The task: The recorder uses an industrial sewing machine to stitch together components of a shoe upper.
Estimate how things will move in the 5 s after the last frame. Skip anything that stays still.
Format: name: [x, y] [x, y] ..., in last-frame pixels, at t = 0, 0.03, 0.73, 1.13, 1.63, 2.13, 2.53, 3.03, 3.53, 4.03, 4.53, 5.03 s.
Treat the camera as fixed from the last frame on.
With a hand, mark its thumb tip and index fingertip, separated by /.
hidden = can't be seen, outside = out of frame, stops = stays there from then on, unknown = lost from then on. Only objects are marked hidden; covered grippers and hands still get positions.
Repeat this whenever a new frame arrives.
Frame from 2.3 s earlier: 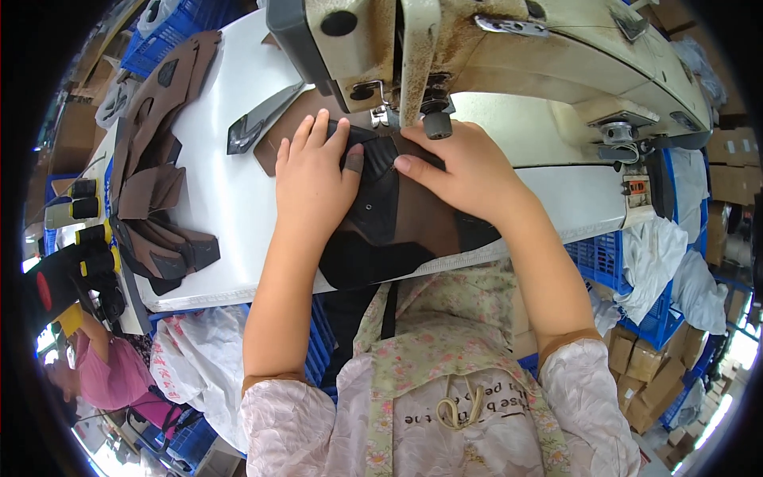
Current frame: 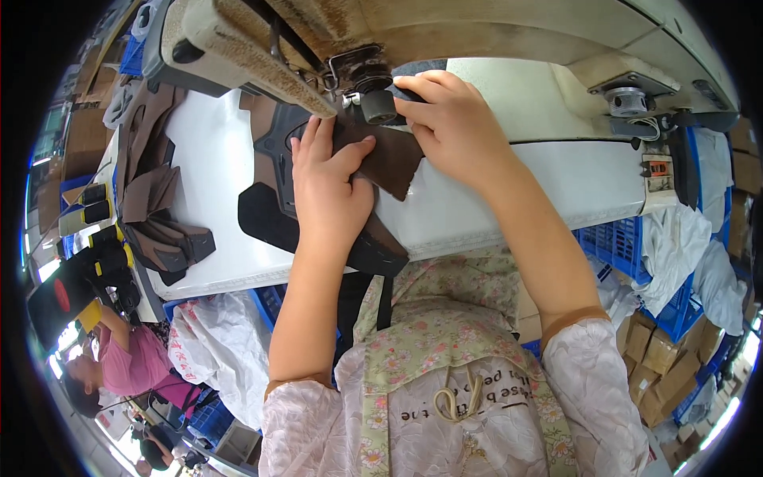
brown and black shoe upper: [320, 161] [320, 161] [318, 163] [318, 157] [313, 147] [310, 143] [311, 143] [309, 142] [334, 117] [342, 93] [342, 114] [347, 118]
left hand: [343, 174]/[365, 137] [344, 174]/[367, 136] [348, 171]/[372, 139] [358, 158]/[378, 126] [351, 142]/[371, 113] [355, 141]/[376, 116] [362, 141]/[378, 117] [361, 144]/[380, 117] [358, 148]/[382, 123] [347, 131]/[373, 122] [314, 135]/[348, 116] [343, 146]/[350, 109]
right hand: [417, 118]/[396, 103] [418, 118]/[397, 103] [416, 114]/[396, 102] [415, 106]/[397, 92] [412, 96]/[391, 80] [416, 99]/[397, 84] [416, 99]/[404, 86] [429, 86]/[416, 74] [466, 34]/[462, 15] [508, 58]/[510, 44] [501, 107]/[494, 59] [418, 142]/[398, 111]

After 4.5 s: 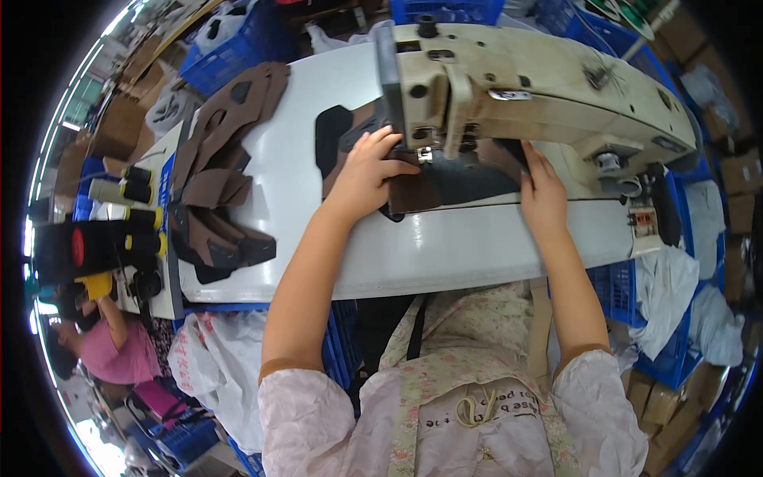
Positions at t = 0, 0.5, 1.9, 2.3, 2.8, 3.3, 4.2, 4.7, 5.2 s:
left hand: [386, 179]/[415, 170] [410, 192]/[419, 165] [393, 202]/[416, 177] [395, 199]/[417, 174] [393, 198]/[415, 174] [391, 198]/[415, 173] [387, 197]/[411, 171] [390, 195]/[414, 173] [391, 192]/[412, 173]
right hand: [525, 176]/[524, 139] [467, 196]/[456, 171] [457, 199]/[441, 181] [457, 195]/[442, 177] [460, 193]/[442, 175] [458, 195]/[441, 176] [456, 193]/[440, 176] [460, 192]/[442, 171] [460, 188]/[438, 168]

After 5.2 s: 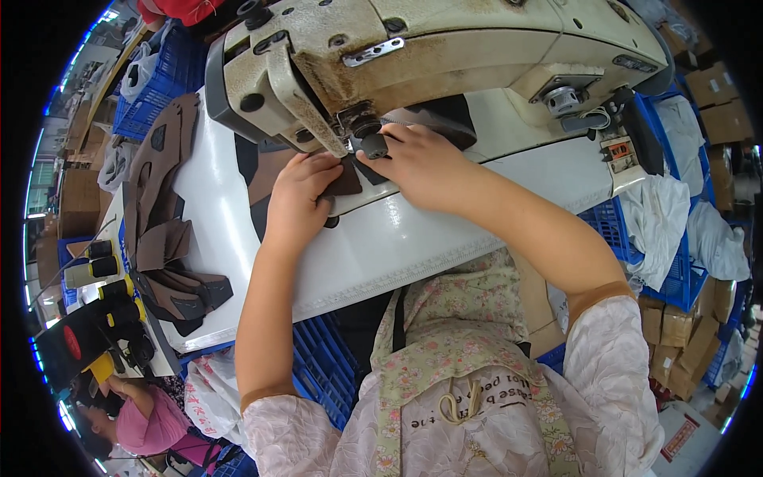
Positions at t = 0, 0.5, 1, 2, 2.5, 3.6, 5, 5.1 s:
brown and black shoe upper: [334, 163] [335, 159] [336, 161] [333, 157] [332, 157] [327, 155] [267, 160] [267, 161]
left hand: [321, 196]/[337, 169] [310, 184]/[325, 164] [306, 191]/[329, 166] [309, 180]/[328, 161] [307, 182]/[331, 159] [312, 170]/[330, 151] [312, 166]/[331, 144] [310, 165]/[329, 144]
right hand: [395, 169]/[365, 154] [404, 189]/[399, 180] [396, 185]/[399, 176] [388, 178]/[389, 173] [387, 177]/[387, 171] [367, 167]/[374, 160] [374, 155]/[373, 153] [372, 157]/[373, 153]

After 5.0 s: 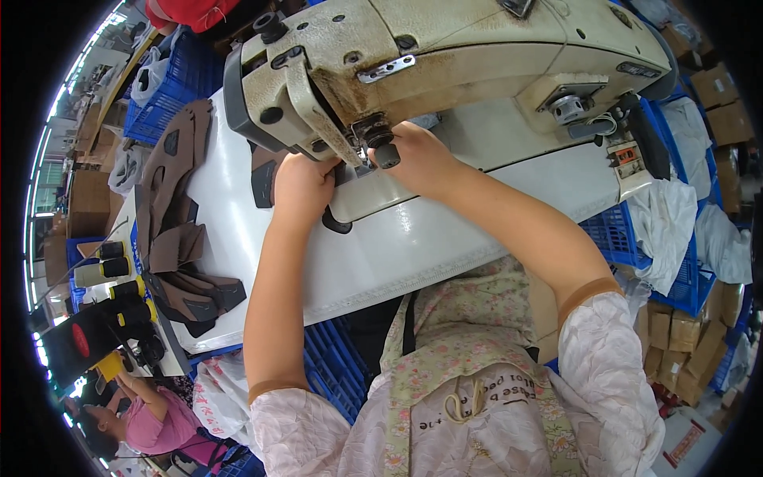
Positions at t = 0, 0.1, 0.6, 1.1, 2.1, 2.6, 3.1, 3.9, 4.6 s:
brown and black shoe upper: [280, 167] [280, 168] [280, 166] [278, 167] [269, 175] [268, 175] [267, 177] [261, 179] [260, 195]
orange thread snips: [625, 156] [625, 156] [625, 156] [625, 156] [625, 156] [625, 156] [625, 156] [622, 159] [592, 184]
gray sewing machine handwheel: [665, 79] [665, 79] [665, 79] [665, 79] [652, 65] [657, 68] [658, 70] [664, 73] [664, 73]
left hand: [324, 172]/[343, 151] [322, 172]/[341, 151] [322, 171]/[340, 151] [320, 173]/[339, 152] [313, 172]/[330, 155] [314, 175]/[330, 157] [315, 176]/[332, 158] [302, 173]/[313, 160] [331, 181]/[328, 167]
right hand: [385, 162]/[384, 160] [383, 164]/[384, 160] [382, 165]/[382, 161] [381, 161]/[382, 158] [674, 69]/[669, 61] [665, 70]/[668, 68] [656, 82]/[658, 85] [624, 167]/[621, 157] [599, 163]/[588, 159]

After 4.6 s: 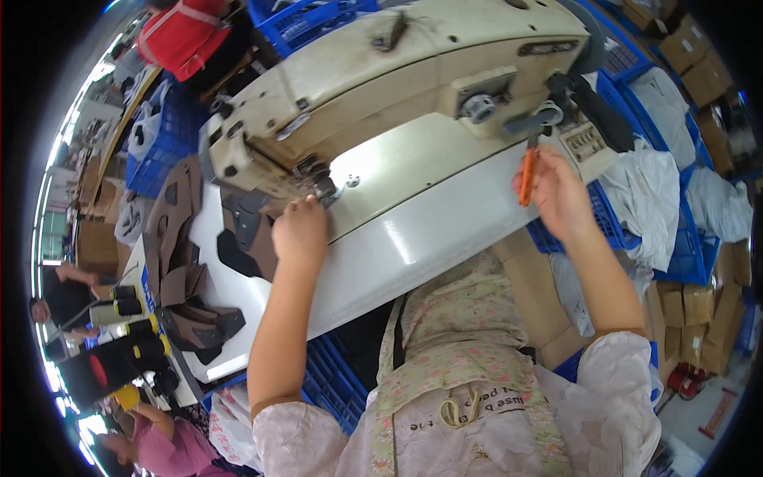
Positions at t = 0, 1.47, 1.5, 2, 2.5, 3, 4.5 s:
brown and black shoe upper: [253, 233] [234, 223] [234, 224] [231, 221] [230, 215] [223, 230] [188, 241]
orange thread snips: [527, 173] [318, 246] [313, 237] [295, 220] [310, 243] [569, 141] [587, 153]
left hand: [311, 215]/[307, 203] [274, 222]/[271, 201] [272, 224]/[270, 202] [271, 222]/[267, 201] [269, 222]/[268, 200] [259, 228]/[259, 204] [192, 214]/[185, 203]
right hand: [544, 152]/[531, 152] [316, 253]/[319, 244] [313, 238]/[317, 242] [290, 196]/[286, 211] [294, 215]/[290, 228] [566, 150]/[558, 137] [650, 68]/[658, 73]

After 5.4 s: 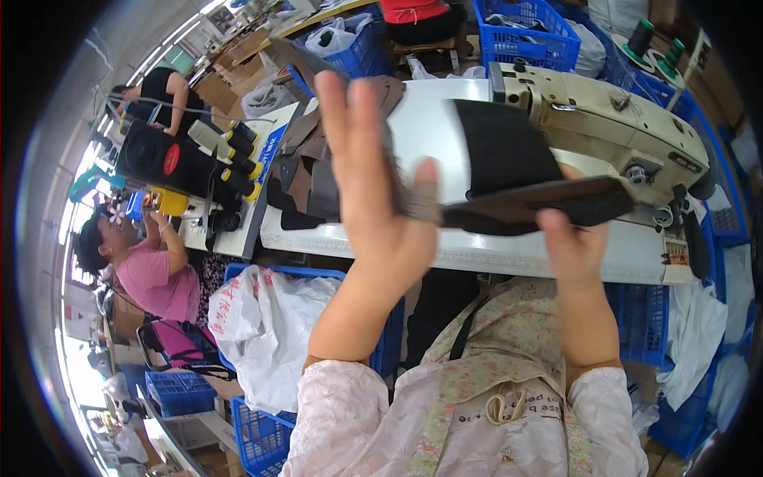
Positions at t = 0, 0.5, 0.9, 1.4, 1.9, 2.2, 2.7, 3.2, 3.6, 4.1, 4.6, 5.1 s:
brown and black shoe upper: [459, 191] [458, 265] [472, 275] [471, 276] [463, 276] [465, 275] [471, 261] [473, 256] [474, 263] [474, 267] stops
dark gray fabric panel: [572, 197] [566, 257] [534, 245] [505, 243] [499, 228] [507, 230] [487, 209] [443, 167] [481, 221] [491, 216] [492, 207] [493, 203]
left hand: [425, 154]/[365, 83] [532, 252]/[515, 219] [524, 227]/[507, 224] [502, 217]/[480, 226] [491, 197]/[477, 206] [509, 205]/[505, 193] [486, 182]/[472, 181] [445, 134]/[453, 150] [497, 195]/[479, 187] [490, 219]/[492, 199] stops
right hand: [534, 220]/[544, 172] [568, 253]/[569, 235] [550, 267]/[547, 259] [555, 229]/[562, 202] [528, 253]/[535, 221] [522, 265]/[535, 225] [519, 242]/[533, 213] [516, 231]/[526, 203] [512, 234]/[522, 206] unknown

